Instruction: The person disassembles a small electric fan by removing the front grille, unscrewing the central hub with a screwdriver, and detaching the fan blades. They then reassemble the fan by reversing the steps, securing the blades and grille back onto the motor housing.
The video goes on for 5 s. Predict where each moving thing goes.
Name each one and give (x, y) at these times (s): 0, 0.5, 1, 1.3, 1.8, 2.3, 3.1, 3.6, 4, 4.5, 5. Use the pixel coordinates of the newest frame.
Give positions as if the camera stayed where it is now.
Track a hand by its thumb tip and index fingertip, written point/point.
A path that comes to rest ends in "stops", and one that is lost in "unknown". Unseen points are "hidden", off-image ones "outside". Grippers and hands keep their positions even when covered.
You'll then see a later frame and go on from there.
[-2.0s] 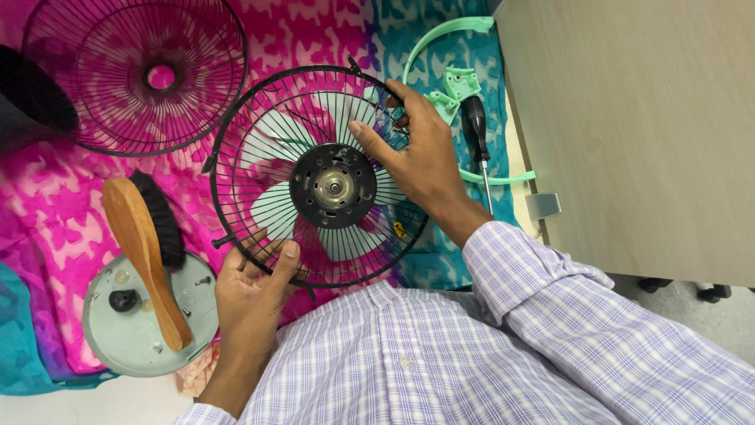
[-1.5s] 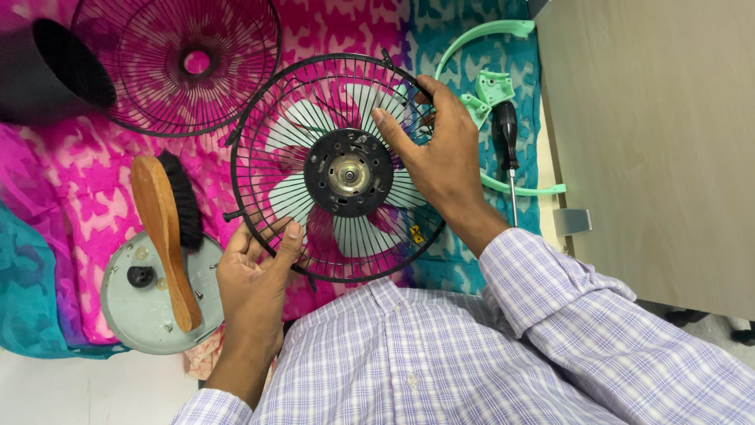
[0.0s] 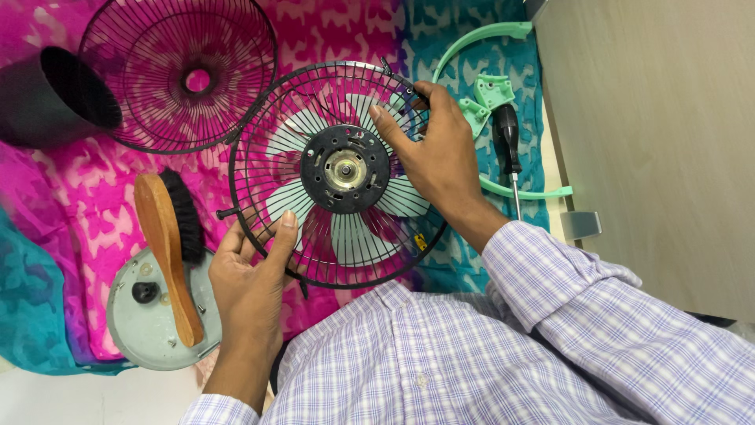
black wire rear fan grille with mounting plate: (344, 170) (340, 168) (331, 163) (333, 165) (319, 157) (312, 155) (313, 159) (310, 157) (344, 164) (353, 164) (356, 165)
fan motor with mint green blades: (346, 171) (341, 171) (334, 166) (334, 168) (323, 163) (320, 165) (319, 169) (317, 167) (345, 166) (353, 165) (356, 166)
small metal screw: hidden hidden hidden hidden hidden hidden hidden (428, 57) (441, 50) (386, 150) (376, 177)
left hand: (289, 219)/(277, 209) (288, 216)/(278, 210) (282, 214)/(273, 210) (282, 216)/(273, 214) (272, 210)/(268, 216) (262, 207)/(263, 221) (263, 213)/(264, 220) (260, 210)/(258, 219) (284, 208)/(273, 206) (294, 206)/(277, 198) (297, 206)/(278, 194)
right hand: (373, 115)/(418, 89) (451, 74)/(467, 67) (455, 201)/(454, 184) (441, 201)/(435, 187) (434, 151)/(432, 133) (445, 145)/(444, 135) (420, 99)/(413, 90) (425, 56)/(422, 63) (445, 52)/(435, 57) (399, 161)/(395, 154) (388, 177)/(388, 167)

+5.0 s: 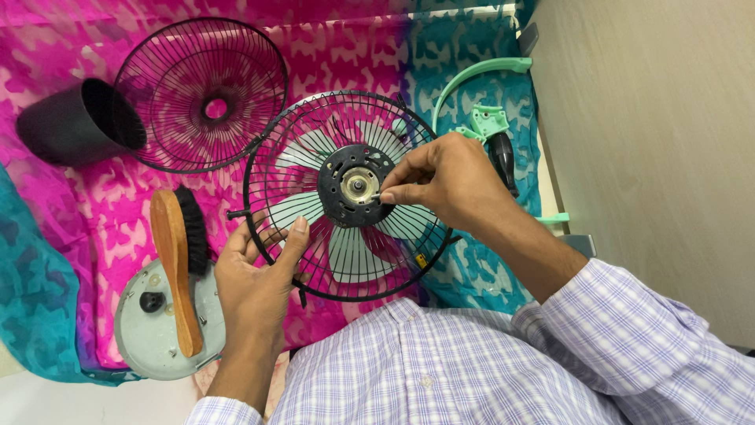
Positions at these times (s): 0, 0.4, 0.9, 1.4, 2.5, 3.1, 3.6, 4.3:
black wire rear fan grille with mounting plate: (357, 185) (358, 185) (345, 180) (335, 161) (335, 162) (337, 160) (340, 156) (331, 105)
fan motor with mint green blades: (357, 187) (358, 186) (346, 183) (340, 180) (355, 183) (361, 178) (360, 177) (339, 148)
small metal screw: (376, 197) (381, 196) (360, 191) (346, 176) hidden hidden hidden hidden
left hand: (301, 223)/(284, 212) (302, 223)/(286, 216) (291, 220)/(277, 217) (278, 198)/(273, 214) (413, 270)/(339, 171) (389, 254)/(336, 157) (386, 258)/(341, 159) (337, 180)/(293, 98)
right hand: (388, 197)/(388, 188) (385, 196)/(383, 178) (367, 192)/(378, 178) (354, 175)/(345, 162) (389, 144)/(353, 128) (436, 166)/(406, 197) (411, 180)/(395, 188) (397, 134)/(375, 146)

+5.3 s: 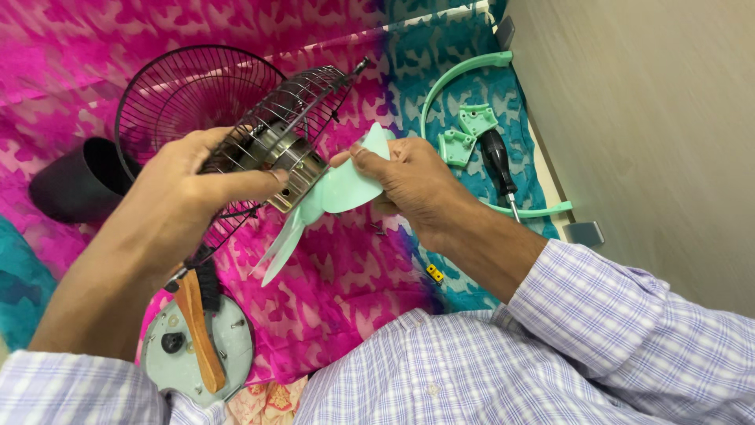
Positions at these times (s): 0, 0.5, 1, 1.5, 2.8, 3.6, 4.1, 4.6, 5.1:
black wire rear fan grille with mounting plate: (260, 142) (308, 180) (328, 184) (325, 192) (330, 196) (355, 198) (348, 209) (347, 206) (351, 201)
fan motor with mint green blades: (301, 177) (334, 196) (350, 199) (345, 208) (336, 201) (355, 201) (349, 210) (348, 207) (354, 202)
left hand: (272, 184)/(268, 169) (375, 257)/(297, 169) (357, 204)/(333, 184) (338, 190)/(325, 188) (282, 238)/(265, 238) (309, 228)/(275, 231) (221, 275)/(207, 275) (237, 300)/(227, 291) (286, 238)/(292, 228)
right hand: (355, 153)/(336, 168) (389, 181)/(373, 189) (450, 163)/(441, 180) (387, 168)/(399, 202) (407, 176)/(423, 194) (359, 218)/(364, 162) (352, 261)/(343, 180) (350, 260)/(341, 177) (353, 251)/(349, 168)

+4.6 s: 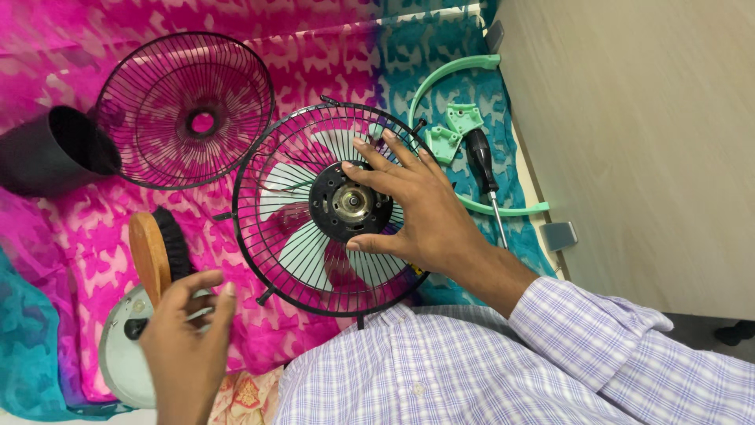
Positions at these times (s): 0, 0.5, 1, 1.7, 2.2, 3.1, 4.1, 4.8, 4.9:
black wire rear fan grille with mounting plate: (350, 202) (354, 198) (345, 192) (286, 213) (283, 216) (317, 232) (325, 226) (327, 213) (328, 213)
fan motor with mint green blades: (352, 203) (356, 199) (347, 194) (307, 217) (301, 220) (318, 233) (328, 228) stops
small metal screw: hidden hidden hidden hidden hidden (425, 110) (295, 204) (295, 187) (297, 186)
left hand: (227, 292)/(216, 282) (284, 231)/(289, 221) (273, 227)/(274, 226) (212, 255)/(222, 250) (216, 261)/(223, 259) (251, 280)/(252, 264) (259, 267)/(259, 261) (263, 235)/(261, 240) (266, 235)/(261, 241)
right hand: (350, 258)/(346, 172) (354, 249)/(355, 164) (454, 174)/(437, 193) (405, 187)/(366, 224) (414, 228)/(411, 219) (426, 114)/(422, 108) (304, 210)/(297, 194) (324, 204)/(297, 185) (325, 202)/(298, 185)

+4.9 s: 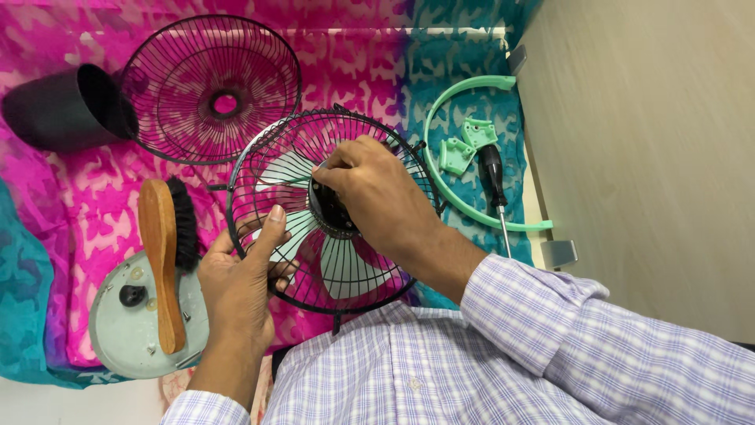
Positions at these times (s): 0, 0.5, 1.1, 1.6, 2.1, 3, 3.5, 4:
small metal screw: (314, 170) (316, 168) (319, 181) stops
right hand: (339, 190)/(315, 169) (338, 197)/(316, 172) (319, 181)/(331, 171) (323, 185)/(324, 171) (332, 182)/(325, 169) (332, 183)/(319, 166) (323, 175)/(333, 171) (322, 181)/(320, 173)

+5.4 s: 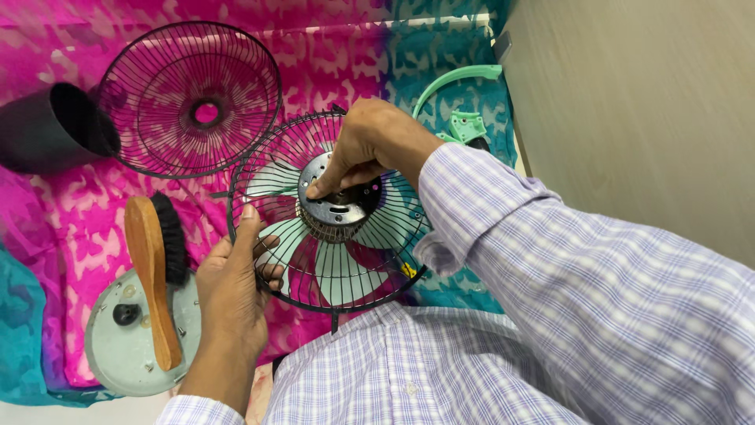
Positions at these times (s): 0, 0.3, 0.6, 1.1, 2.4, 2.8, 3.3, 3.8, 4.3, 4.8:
black wire rear fan grille with mounting plate: (339, 192) (330, 175) (313, 183) (324, 177) (369, 128) (418, 137) (469, 107) (468, 90) (403, 177) (418, 205)
fan motor with mint green blades: (336, 213) (334, 199) (318, 205) (329, 204) (345, 171) (378, 168) (413, 140) (404, 83) (373, 154) (381, 168)
left hand: (246, 212)/(261, 231) (235, 205)/(253, 227) (213, 206)/(240, 229) (236, 261)/(253, 260) (327, 198)/(310, 182) (359, 200)/(340, 157) (391, 172)/(374, 128) (376, 107)/(374, 30) (340, 154)/(345, 86) (387, 206)/(395, 156)
right hand: (312, 190)/(334, 183) (372, 121)/(390, 114) (390, 171)/(422, 146) (391, 171)/(381, 145) (413, 177)/(391, 107) (465, 201)/(443, 136) (499, 128)/(462, 134) (492, 140)/(453, 106) (452, 136)/(392, 158) (440, 181)/(407, 188)

